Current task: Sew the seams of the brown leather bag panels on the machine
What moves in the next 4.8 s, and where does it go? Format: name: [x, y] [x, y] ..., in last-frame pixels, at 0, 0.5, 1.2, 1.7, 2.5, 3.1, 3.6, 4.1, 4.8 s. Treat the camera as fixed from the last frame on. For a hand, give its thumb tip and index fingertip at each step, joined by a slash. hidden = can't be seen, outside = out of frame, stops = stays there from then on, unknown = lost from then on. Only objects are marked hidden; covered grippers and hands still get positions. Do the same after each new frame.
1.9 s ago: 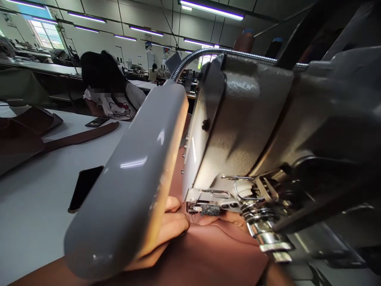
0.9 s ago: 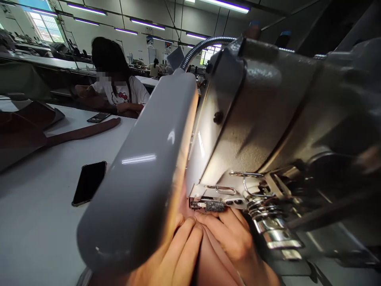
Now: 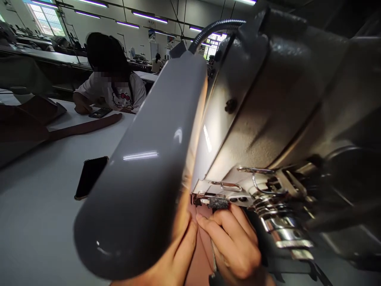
brown leather bag panel: [201, 250] [195, 236] [184, 187] [178, 161] [157, 181] [157, 181] [164, 182] [170, 178] [146, 193]
small black fabric tab: hidden hidden hidden hidden [209, 254] [207, 255] [212, 258] [212, 260] [209, 267]
left hand: [185, 249]/[198, 225] [191, 243]/[201, 223] [181, 210]/[197, 217] [175, 194]/[194, 211] [199, 260]/[205, 256] [195, 250]/[200, 259] [186, 228]/[194, 218] [191, 219]/[192, 216] [189, 220]/[191, 213]
right hand: [212, 223]/[195, 219] [213, 222]/[196, 221] [207, 223]/[196, 217] [215, 227]/[205, 217] [217, 253]/[212, 256] [214, 256]/[211, 254] [219, 259]/[214, 258] [219, 262]/[213, 260] [216, 268]/[209, 266]

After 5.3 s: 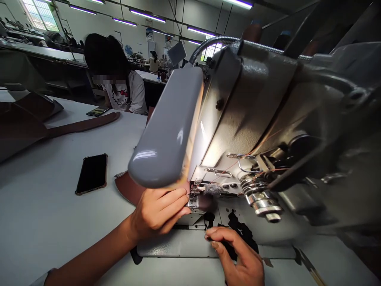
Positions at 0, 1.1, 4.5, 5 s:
brown leather bag panel: [143, 188] [157, 164] [166, 230] [167, 232]
small black fabric tab: [208, 238] [191, 201] hidden hidden
left hand: [186, 207]/[189, 200] [177, 183]/[185, 185] unknown
right hand: [215, 239]/[212, 241] [201, 211]/[192, 207] [204, 214]/[193, 207] [205, 216]/[195, 208]

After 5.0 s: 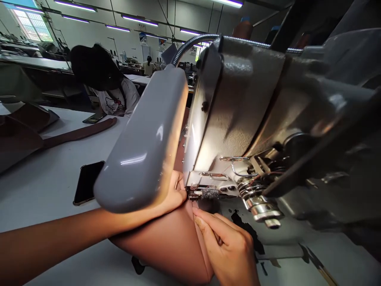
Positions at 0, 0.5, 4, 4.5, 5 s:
brown leather bag panel: [167, 238] [182, 230] [181, 193] [182, 198] [180, 190]
right hand: [204, 219]/[194, 211] [207, 221]/[202, 221] unknown

